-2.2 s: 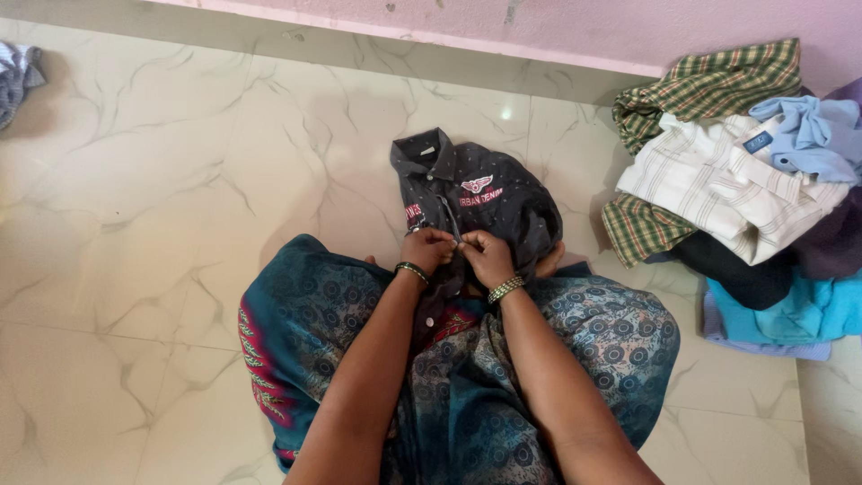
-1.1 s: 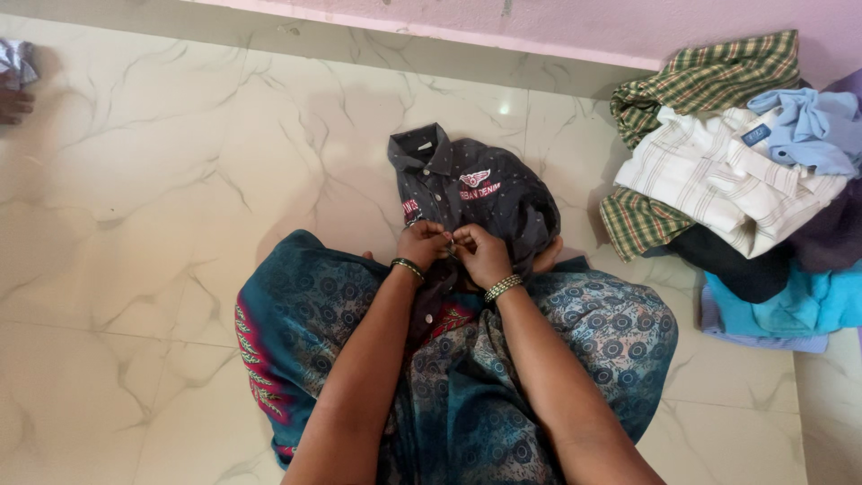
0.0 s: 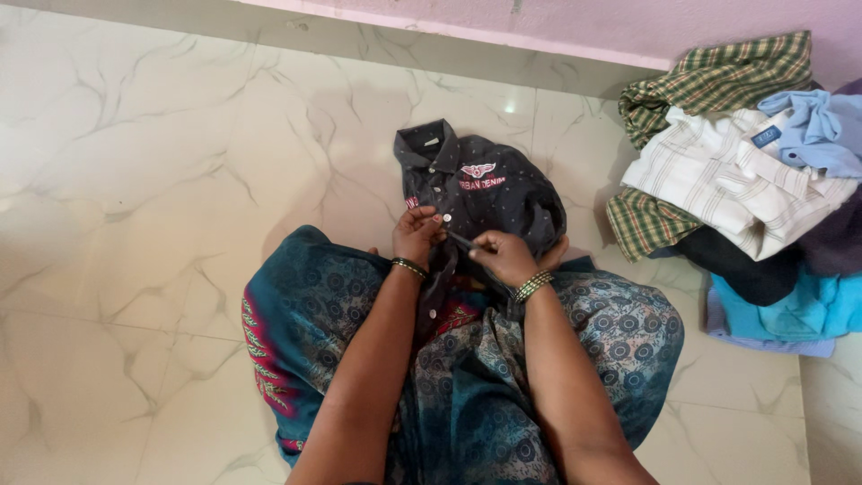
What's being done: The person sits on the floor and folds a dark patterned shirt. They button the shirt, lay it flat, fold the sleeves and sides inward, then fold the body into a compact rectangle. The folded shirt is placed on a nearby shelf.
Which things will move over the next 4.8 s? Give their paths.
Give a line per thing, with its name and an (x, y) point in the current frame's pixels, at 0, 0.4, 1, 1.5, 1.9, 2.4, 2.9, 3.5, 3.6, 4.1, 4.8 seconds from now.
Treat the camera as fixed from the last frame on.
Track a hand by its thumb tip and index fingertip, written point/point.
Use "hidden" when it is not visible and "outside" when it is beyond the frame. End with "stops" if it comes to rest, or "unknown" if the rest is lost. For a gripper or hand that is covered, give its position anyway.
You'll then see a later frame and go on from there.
left hand: (438, 217)/(431, 212) (458, 253)/(435, 246) (451, 243)/(455, 242) (447, 258)/(455, 239) (456, 252)/(454, 240) (459, 252)/(454, 242) (459, 252)/(453, 245) (460, 254)/(453, 247) (460, 254)/(453, 247) (459, 254)/(454, 249) (454, 249)/(451, 243)

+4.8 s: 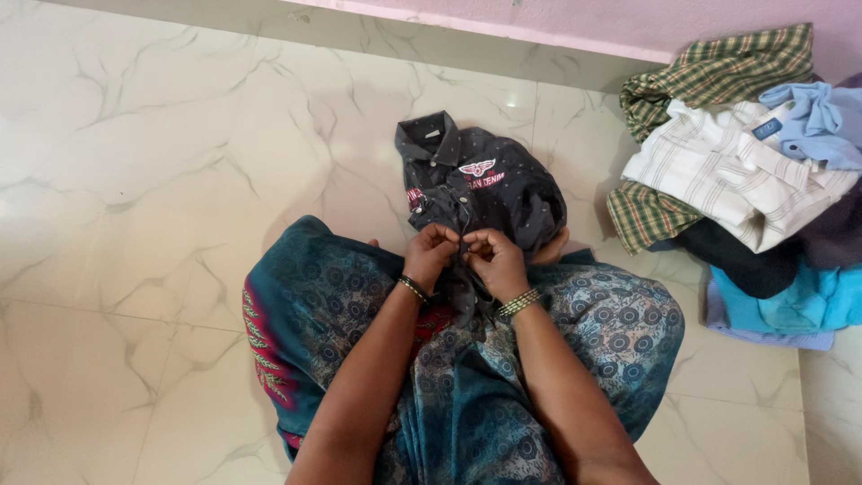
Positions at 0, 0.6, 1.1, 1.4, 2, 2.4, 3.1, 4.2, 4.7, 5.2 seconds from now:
left hand: (456, 244)/(453, 238) (458, 244)/(448, 238) (459, 244)/(447, 243) (458, 238)/(449, 231) (461, 256)/(458, 219) (455, 246)/(451, 222) (468, 251)/(467, 222) (469, 251)/(467, 237) stops
right hand: (466, 255)/(467, 240) (465, 253)/(467, 228) (476, 243)/(472, 238) (465, 251)/(480, 226) (494, 229)/(493, 227) (472, 260)/(486, 259) (487, 257)/(491, 242) (482, 252)/(481, 239) (481, 256)/(480, 244) (478, 253)/(477, 248)

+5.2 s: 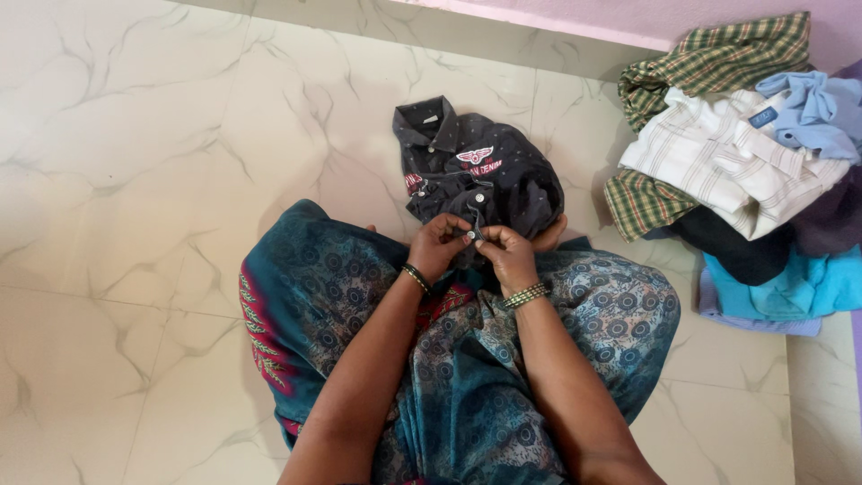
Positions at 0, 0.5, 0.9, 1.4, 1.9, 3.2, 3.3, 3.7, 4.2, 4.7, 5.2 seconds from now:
dark patterned button-up shirt: (480, 190) (479, 189) (481, 189) (480, 190) (479, 190) (481, 188) (482, 188) (478, 200) (474, 213) (473, 223) (484, 224)
left hand: (469, 239)/(467, 230) (470, 235)/(465, 236) (470, 234)/(468, 233) (469, 238)/(468, 235) (467, 238)/(466, 235) (468, 238)/(466, 235) (468, 238)/(465, 233) (498, 300)/(488, 304) (421, 171)/(410, 170) (427, 200)/(425, 195) (475, 243)/(484, 231)
right hand: (477, 242)/(476, 236) (477, 238)/(480, 228) (476, 240)/(477, 230) (479, 238)/(478, 236) (475, 243)/(479, 237) (480, 242)/(479, 241) (480, 242)/(480, 241) (512, 188)/(541, 149) (478, 263)/(468, 261) (486, 261)/(490, 261) (485, 207)/(489, 195)

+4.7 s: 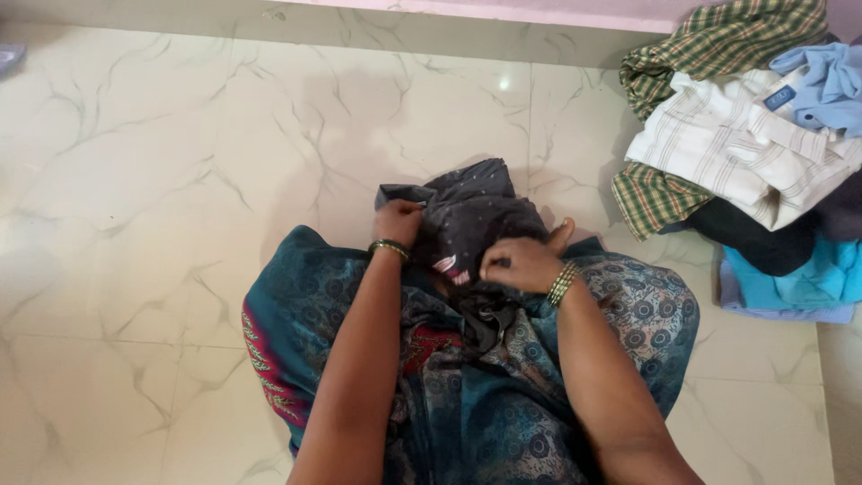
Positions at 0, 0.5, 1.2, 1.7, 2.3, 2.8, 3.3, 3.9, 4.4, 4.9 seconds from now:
dark patterned button-up shirt: (467, 233) (478, 237) (484, 245) (478, 244) (508, 256) (512, 219) (484, 140) (500, 178) (444, 145) (435, 154)
left hand: (419, 211)/(416, 205) (469, 256)/(478, 243) (443, 212)/(440, 200) (420, 199)/(417, 197) (465, 243)/(447, 204) (371, 145)/(375, 137) (230, 87)/(249, 59) (218, 70)/(212, 54) (381, 154)/(380, 129) (417, 236)/(420, 213)
right hand: (482, 275)/(487, 274) (477, 219)/(481, 205) (486, 246)/(478, 224) (534, 199)/(520, 194) (598, 208)/(596, 187) (676, 139)/(660, 126) (830, 96)/(817, 74) (809, 73)/(809, 44) (573, 135)/(575, 116) (518, 221)/(514, 190)

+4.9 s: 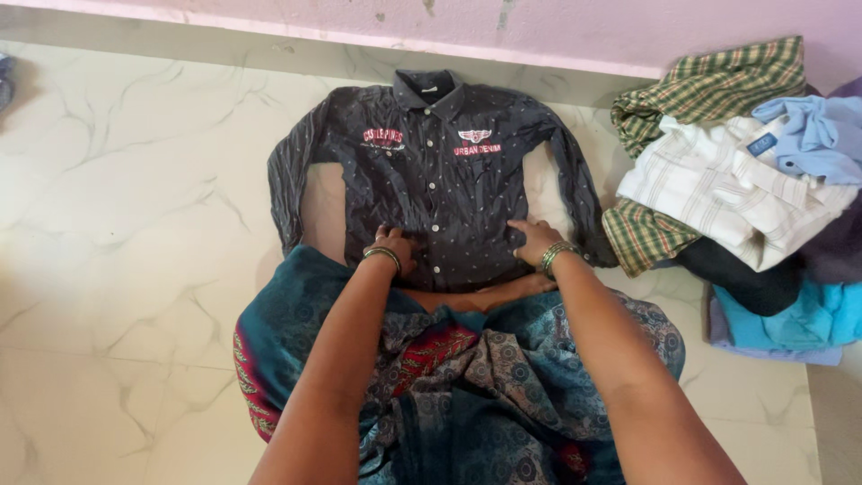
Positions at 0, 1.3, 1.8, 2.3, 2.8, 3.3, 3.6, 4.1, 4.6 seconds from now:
dark patterned button-up shirt: (435, 186) (432, 187) (428, 181) (429, 183) (430, 182) (436, 188) (445, 186) (456, 187) (458, 183)
left hand: (414, 266)/(418, 243) (462, 305)/(463, 277) (454, 300)/(469, 270) (456, 302)/(467, 277) (396, 227)/(395, 218) (374, 242)/(355, 242) (394, 208)/(389, 204) (417, 236)/(398, 215) (407, 236)/(411, 220)
right hand: (515, 253)/(511, 223) (455, 255)/(438, 226) (441, 225)/(428, 188) (450, 252)/(428, 223) (503, 234)/(501, 217) (510, 241)/(520, 230) (552, 192)/(548, 185) (560, 225)/(569, 199) (582, 226)/(570, 218)

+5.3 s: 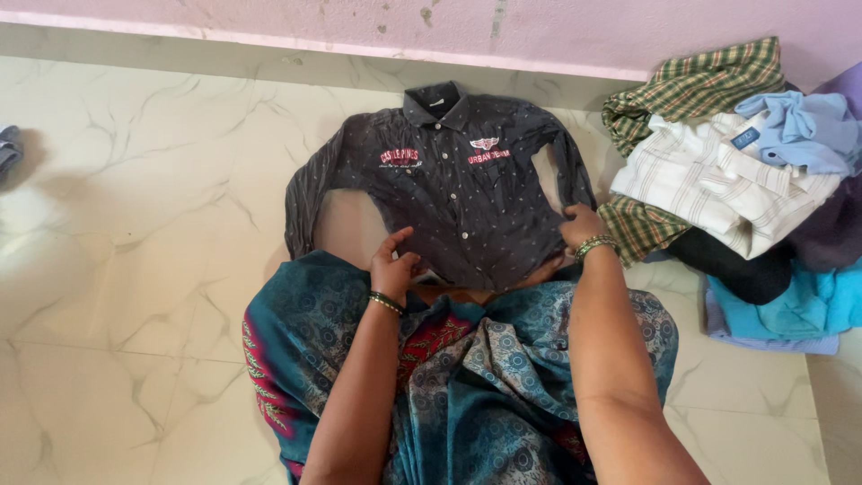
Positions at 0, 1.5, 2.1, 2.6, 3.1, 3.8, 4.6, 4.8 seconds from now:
dark patterned button-up shirt: (454, 189) (470, 225) (442, 235) (442, 236) (441, 232) (439, 239) (438, 45) (442, 129)
left hand: (415, 255)/(410, 230) (425, 244)/(430, 213) (391, 215)/(379, 219) (388, 181)/(373, 175) (357, 183)/(333, 160) (367, 189)/(363, 180) outside (335, 123)/(325, 135)
right hand: (562, 230)/(570, 212) (544, 251)/(542, 234) (540, 246)/(528, 230) (544, 247)/(529, 233) (555, 246)/(539, 217) (539, 245)/(547, 243) (677, 40)/(674, 43) (628, 145)/(620, 144)

